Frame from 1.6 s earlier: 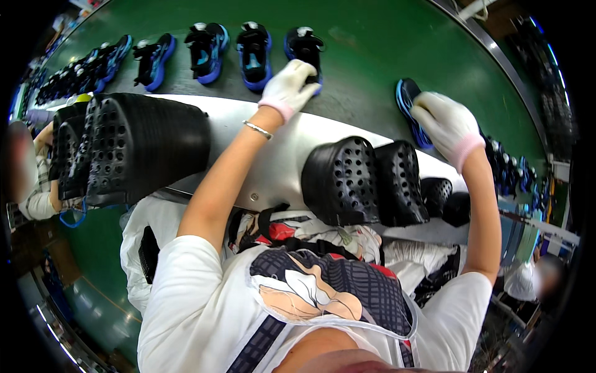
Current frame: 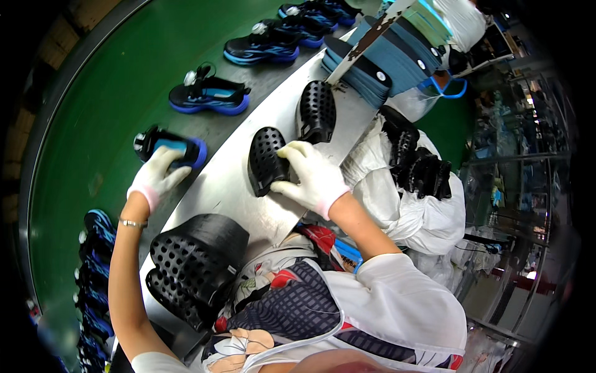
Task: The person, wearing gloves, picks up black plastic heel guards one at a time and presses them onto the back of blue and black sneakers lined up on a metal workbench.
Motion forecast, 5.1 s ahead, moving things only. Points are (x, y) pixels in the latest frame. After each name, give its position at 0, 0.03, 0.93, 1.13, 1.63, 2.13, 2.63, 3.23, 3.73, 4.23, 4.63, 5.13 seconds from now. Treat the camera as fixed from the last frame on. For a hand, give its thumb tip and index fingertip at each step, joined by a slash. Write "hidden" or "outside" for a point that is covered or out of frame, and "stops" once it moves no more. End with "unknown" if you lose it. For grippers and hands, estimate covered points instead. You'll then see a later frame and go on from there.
black and blue sneaker: (170, 149) (169, 153) (136, 188) (135, 188) (131, 188) (128, 188) (134, 177) (136, 179) (135, 180) (136, 178) (136, 180) (129, 187)
black and blue sneaker: (210, 95) (210, 95) (210, 95) (210, 95) (210, 95) (210, 95) (210, 95) (210, 95) (210, 95) (210, 95) (162, 141) (146, 174)
black perforated plastic guard: (268, 160) (270, 161) (247, 145) (139, 227) (100, 252) (140, 195) (140, 177) hidden hidden hidden hidden hidden
left hand: (185, 173)/(181, 158) (184, 176)/(177, 165) (120, 208)/(116, 187) (87, 217)/(116, 183) (61, 240)/(72, 228) (150, 210)/(142, 200) (158, 193)/(156, 188) (163, 197)/(157, 190) (160, 197)/(157, 191) (159, 192)/(154, 192) (157, 196)/(150, 193) (151, 199)/(141, 193)
right hand: (278, 186)/(285, 153) (279, 187)/(286, 155) (264, 183)/(276, 138) (185, 254)/(159, 203) (107, 268)/(111, 233) (146, 194)/(156, 170) (137, 180)/(146, 168) (143, 187)/(143, 183) (136, 190)/(139, 180) (223, 108)/(223, 94) (174, 154)/(177, 145) (252, 97)/(256, 89)

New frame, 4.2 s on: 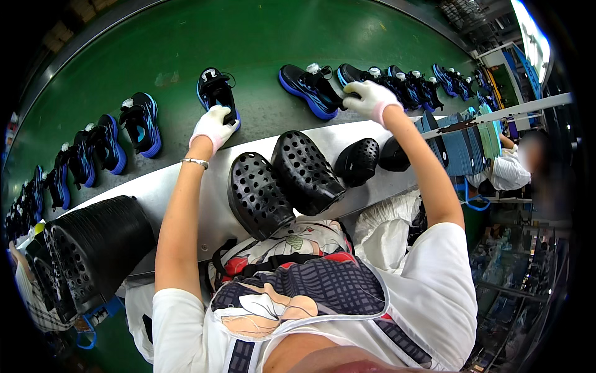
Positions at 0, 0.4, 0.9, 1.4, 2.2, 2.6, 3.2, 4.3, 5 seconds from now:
black and blue sneaker: (218, 96) (215, 99) (207, 99) (210, 99) (164, 109) stops
black and blue sneaker: (309, 90) (266, 87) (237, 99) (237, 99) (237, 99) (237, 99) (237, 99) (217, 92) (207, 98)
black perforated plastic guard: hidden hidden (397, 153) (401, 147) (416, 121) (224, 91) (198, 87) (222, 101) hidden
left hand: (237, 122)/(229, 118) (231, 124)/(224, 117) (222, 122)/(214, 111) (212, 119)/(208, 104) (205, 90)/(202, 79) (193, 76)/(234, 71) (198, 79)/(213, 75) (241, 126)/(236, 126) (233, 128)/(227, 127)
right hand: (348, 102)/(349, 93) (283, 102)/(285, 99) (383, 110)/(382, 107) (399, 155)/(409, 145) (408, 140)/(417, 123) (263, 114)/(256, 82) (218, 101)/(233, 94) (224, 108)/(236, 103) (219, 106)/(220, 103)

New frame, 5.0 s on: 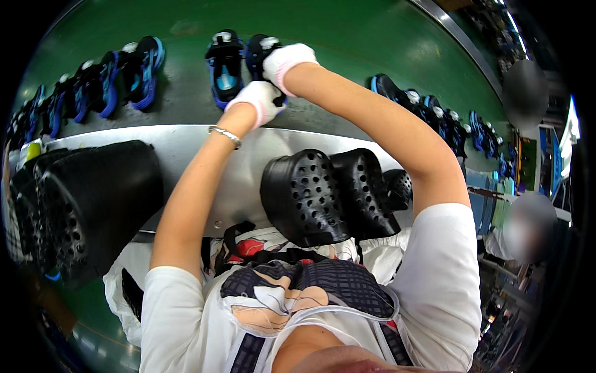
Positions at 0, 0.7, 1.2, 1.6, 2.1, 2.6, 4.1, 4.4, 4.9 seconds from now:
black and blue sneaker: (264, 63) (249, 65) (253, 62) (263, 65) (259, 65) (255, 61) (245, 61) stops
black and blue sneaker: (391, 93) (391, 93) (391, 93) (391, 93) (334, 79) (316, 90) (316, 90) (316, 90) (306, 71)
black and blue sneaker: (426, 124) (426, 124) (426, 124) (408, 106) (375, 93) (324, 96) stops
black perforated plastic guard: hidden hidden hidden hidden hidden hidden (331, 77) (311, 69) (329, 88)
small stack of black plastic guards: (397, 188) (397, 188) (404, 169) (398, 177) stops
left hand: (283, 105)/(276, 101) (261, 90)/(250, 82) (263, 85)/(253, 75) (267, 91)/(259, 80) (262, 93)/(256, 79) (259, 84)/(253, 69) (333, 26)/(345, 43) (301, 18)/(305, 29) (314, 107)/(314, 98)
right hand: (277, 77)/(278, 75) (367, 165)/(372, 153) (389, 175)/(391, 168) (392, 105)/(401, 110) (355, 84)/(355, 78) (430, 160)/(428, 154) (363, 107)/(363, 84) (325, 87)/(334, 89) (345, 98)/(358, 98)

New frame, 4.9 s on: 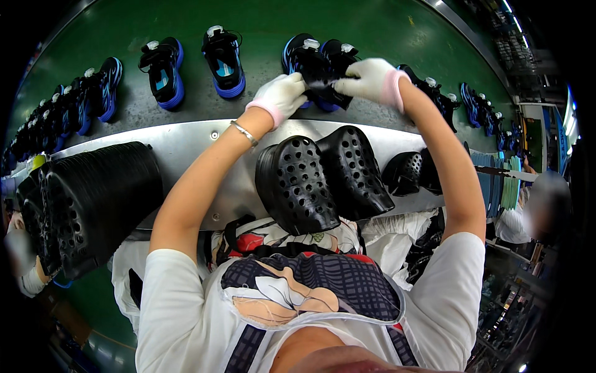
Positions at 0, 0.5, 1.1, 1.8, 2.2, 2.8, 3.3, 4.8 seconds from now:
black and blue sneaker: (300, 63) (295, 60) (292, 59) (283, 63) (277, 65) (272, 62) (266, 56) (214, 60)
black perforated plastic guard: (323, 78) (314, 67) (314, 68) (309, 73) (300, 82) hidden hidden hidden
left hand: (309, 100)/(309, 90) (311, 94)/(310, 88) (305, 92)/(306, 87) (299, 92)/(299, 86) (292, 91)/(292, 83) (296, 98)/(290, 91) (282, 88)/(273, 84) (320, 36)/(340, 47)
right hand: (340, 88)/(356, 87) (322, 70)/(339, 74) (330, 69)/(347, 65) (328, 75)/(345, 71) (297, 59)/(301, 56) (293, 60)/(298, 59) (291, 54)/(291, 51) (384, 89)/(380, 68)

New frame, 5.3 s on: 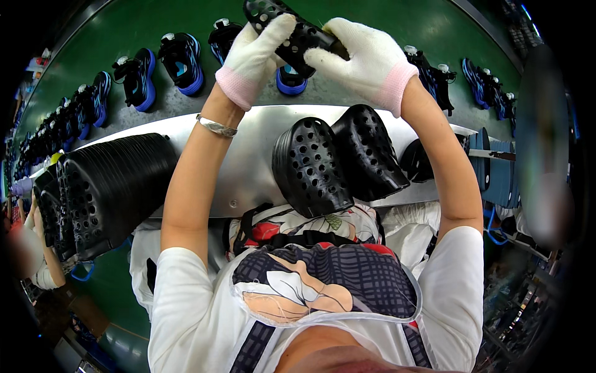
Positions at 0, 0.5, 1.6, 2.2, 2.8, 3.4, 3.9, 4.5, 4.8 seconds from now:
black and blue sneaker: (292, 73) (284, 51) (287, 47) (279, 51) (273, 51) (265, 58) (247, 57) (229, 50) (214, 58)
black perforated plastic guard: (293, 35) (319, 65) (303, 54) hidden hidden hidden hidden hidden hidden
left hand: (283, 18)/(297, 18) (297, 83)/(291, 75) (312, 84)/(305, 80) (306, 89)/(297, 87) (297, 86)/(291, 80) (263, 58)/(246, 50) (244, 60)/(233, 61) (221, 47)/(204, 54) (297, 41)/(292, 36)
right hand: (313, 54)/(329, 47) (334, 70)/(354, 76) (304, 53)/(326, 59) (298, 65)/(297, 60) (290, 58)/(290, 52) (400, 125)/(397, 127) (369, 165)/(370, 167) (422, 169)/(435, 158) (420, 170)/(434, 161)

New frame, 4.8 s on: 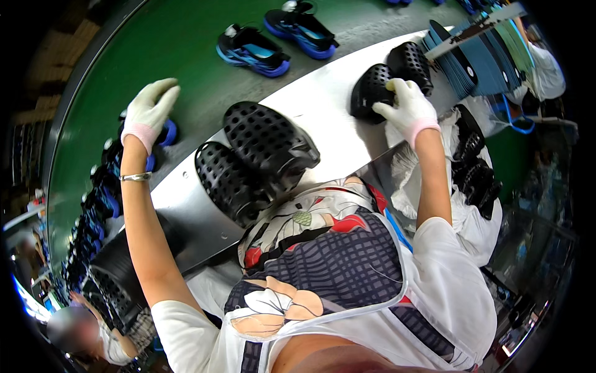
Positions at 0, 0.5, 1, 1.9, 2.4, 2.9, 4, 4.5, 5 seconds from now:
black and blue sneaker: (252, 51) (238, 66) (210, 81) (205, 90) (196, 89) (193, 90) (195, 92) (168, 109) (149, 129)
black and blue sneaker: (300, 32) (300, 32) (300, 32) (300, 32) (300, 32) (300, 32) (300, 32) (300, 32) (229, 65)
black perforated plastic guard: (374, 91) (378, 94) (266, 41) (212, 81) (215, 76) hidden hidden hidden hidden
left hand: (174, 89)/(173, 84) (243, 90)/(244, 81) (173, 58)/(197, 48) (212, 110)/(204, 97) (224, 100)/(221, 98) (226, 102)/(220, 105) (223, 107)/(214, 107) (186, 122)/(175, 113) (257, 94)/(255, 73)
right hand: (379, 107)/(391, 88) (379, 114)/(395, 94) (294, 84)/(300, 31) (220, 86)/(241, 69) (219, 69)/(236, 56) (221, 84)/(221, 80) (219, 67)/(230, 56) (431, 79)/(431, 72) (427, 88)/(420, 68)

